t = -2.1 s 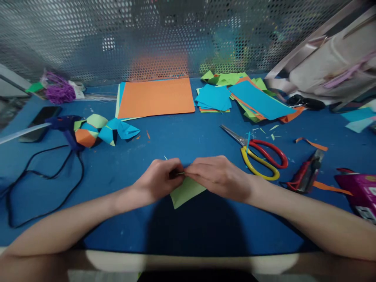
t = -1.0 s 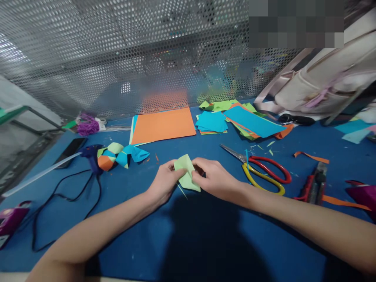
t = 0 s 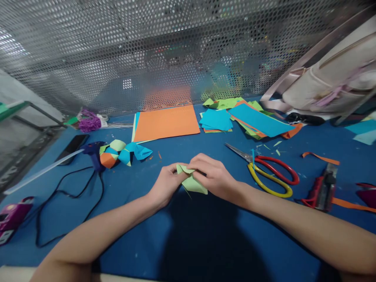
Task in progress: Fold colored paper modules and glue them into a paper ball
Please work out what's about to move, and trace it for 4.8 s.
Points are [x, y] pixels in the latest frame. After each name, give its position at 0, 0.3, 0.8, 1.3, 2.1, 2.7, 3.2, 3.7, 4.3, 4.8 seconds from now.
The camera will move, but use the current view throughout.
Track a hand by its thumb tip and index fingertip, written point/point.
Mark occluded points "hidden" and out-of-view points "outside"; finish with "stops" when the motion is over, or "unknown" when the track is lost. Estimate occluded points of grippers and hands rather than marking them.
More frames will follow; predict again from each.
left hand: [194, 172]/[193, 170] [192, 176]/[195, 168] [188, 166]/[192, 171] [186, 166]/[192, 166] [183, 165]/[188, 164] [181, 169]/[188, 170] [181, 169]/[188, 170] [182, 166]/[187, 169] stops
right hand: [193, 169]/[186, 172] [193, 172]/[186, 174] [196, 164]/[191, 169] [194, 169]/[189, 170] [196, 173]/[182, 170] [194, 168]/[191, 168] [196, 171]/[193, 178] [193, 173]/[185, 172] [190, 170]/[187, 169] [191, 168]/[183, 163]

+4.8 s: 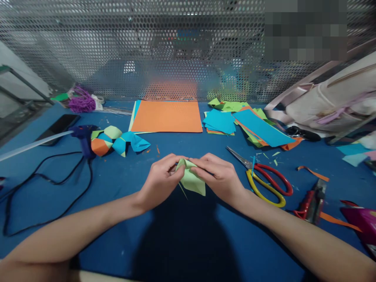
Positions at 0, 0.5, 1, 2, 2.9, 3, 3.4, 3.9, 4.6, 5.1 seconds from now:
light green folded paper module: [192, 178] [191, 178] [191, 179] [191, 181] [191, 181] [191, 181] [193, 186] [194, 192] [191, 180] [189, 169]
left hand: [185, 165]/[190, 167] [184, 165]/[191, 158] [184, 165]/[191, 159] [184, 168]/[192, 162] [184, 169]/[188, 173] [185, 169]/[187, 172] [182, 173]/[187, 173] [186, 178]/[192, 166] [185, 168]/[189, 162] [182, 169]/[184, 165]
right hand: [194, 167]/[185, 161] [195, 168]/[186, 162] [193, 168]/[184, 166] [194, 168]/[190, 172] [191, 173]/[189, 174] [193, 171]/[189, 174] [190, 173]/[189, 176] [189, 175]/[188, 181] [193, 168]/[188, 163] [196, 166]/[189, 156]

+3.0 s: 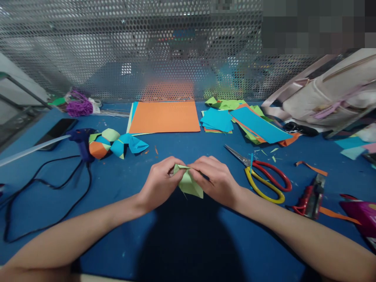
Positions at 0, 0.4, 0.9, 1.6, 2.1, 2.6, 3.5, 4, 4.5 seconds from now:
light green folded paper module: [189, 181] [191, 186] [192, 192] [189, 179] [187, 169] [189, 177] [188, 172] [187, 176] [185, 176]
left hand: [183, 169]/[186, 172] [181, 173]/[185, 173] [184, 178]/[189, 165] [183, 168]/[187, 162] [181, 169]/[183, 165] [185, 174]/[187, 175] [191, 171]/[186, 170] [190, 168]/[188, 171] [190, 167]/[190, 170]
right hand: [190, 171]/[187, 174] [188, 173]/[187, 175] [187, 175]/[186, 181] [190, 167]/[186, 163] [194, 165]/[187, 156] [190, 165]/[188, 166] [192, 165]/[192, 169] [194, 167]/[186, 169] [194, 168]/[180, 168]

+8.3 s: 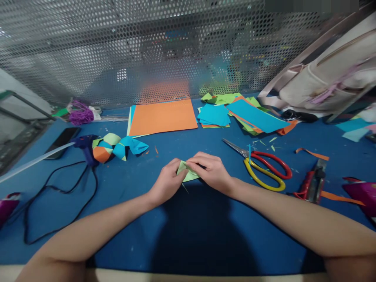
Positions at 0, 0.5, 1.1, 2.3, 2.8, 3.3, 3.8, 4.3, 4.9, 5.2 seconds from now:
light green folded paper module: [187, 172] [184, 170] [183, 169] [182, 163] [181, 164] [182, 163] [186, 167] [185, 167] [187, 169] [187, 171]
left hand: [187, 168]/[187, 174] [186, 164]/[187, 168] [184, 164]/[186, 167] [182, 160]/[183, 162] [179, 159]/[181, 161] [182, 161]/[182, 160] [181, 157]/[186, 160] [181, 158]/[186, 159] [183, 160]/[186, 163] [185, 162]/[186, 166]
right hand: [188, 163]/[184, 167] [189, 164]/[184, 164] [189, 162]/[186, 167] [191, 155]/[187, 156] [189, 160]/[187, 164] [189, 157]/[189, 162] [188, 157]/[184, 160] [188, 158]/[182, 162] [189, 158]/[187, 163] [189, 159]/[189, 165]

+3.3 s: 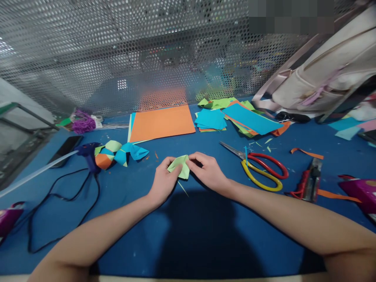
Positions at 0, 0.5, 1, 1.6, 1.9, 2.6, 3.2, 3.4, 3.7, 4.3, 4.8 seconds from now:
light green folded paper module: [181, 167] [185, 171] [185, 171] [186, 173] [186, 174] [187, 176] [183, 171] [183, 173] [185, 170] stops
left hand: [182, 165]/[181, 164] [180, 162]/[185, 164] [181, 162]/[186, 163] [183, 164]/[185, 167] [184, 166]/[185, 170] [186, 167]/[186, 172] [185, 168]/[183, 169] [184, 168]/[183, 169] [185, 168]/[187, 166] [187, 171]/[192, 167] [184, 167]/[188, 170]
right hand: [188, 161]/[188, 166] [187, 161]/[183, 164] [187, 162]/[182, 166] [187, 162]/[186, 167] [188, 163]/[188, 169] [189, 163]/[186, 169] [186, 170]/[184, 168] [189, 168]/[187, 170] [191, 166]/[189, 168] [192, 167]/[190, 169] [190, 163]/[186, 166]

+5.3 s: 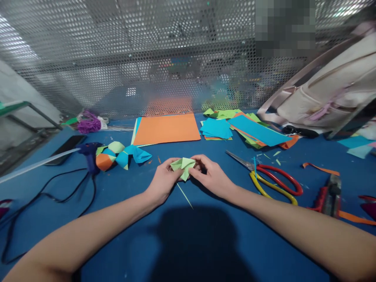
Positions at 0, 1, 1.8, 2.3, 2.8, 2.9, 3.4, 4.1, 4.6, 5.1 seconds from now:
light green folded paper module: [183, 167] [187, 176] [186, 180] [186, 183] [187, 186] [187, 183] [190, 181] [189, 176] [193, 168] [185, 172]
blue folded paper module: [142, 156] [142, 156] [142, 156] [142, 156] [142, 156] [142, 156] [142, 156] [148, 155] [181, 181] [184, 181]
left hand: [187, 171]/[185, 162] [186, 166]/[191, 167] [187, 171]/[189, 170] [190, 172]/[191, 172] [186, 175]/[190, 176] [186, 174]/[190, 175] [187, 183]/[194, 175] [144, 155]/[142, 159] [176, 178]/[174, 178] [174, 180]/[173, 181]
right hand: [190, 169]/[189, 164] [191, 171]/[190, 172] [191, 171]/[192, 174] [191, 171]/[190, 174] [188, 177]/[190, 175] [187, 179]/[189, 175] [191, 178]/[189, 177] [192, 174]/[190, 173] [195, 168]/[194, 168] [185, 177]/[185, 177]

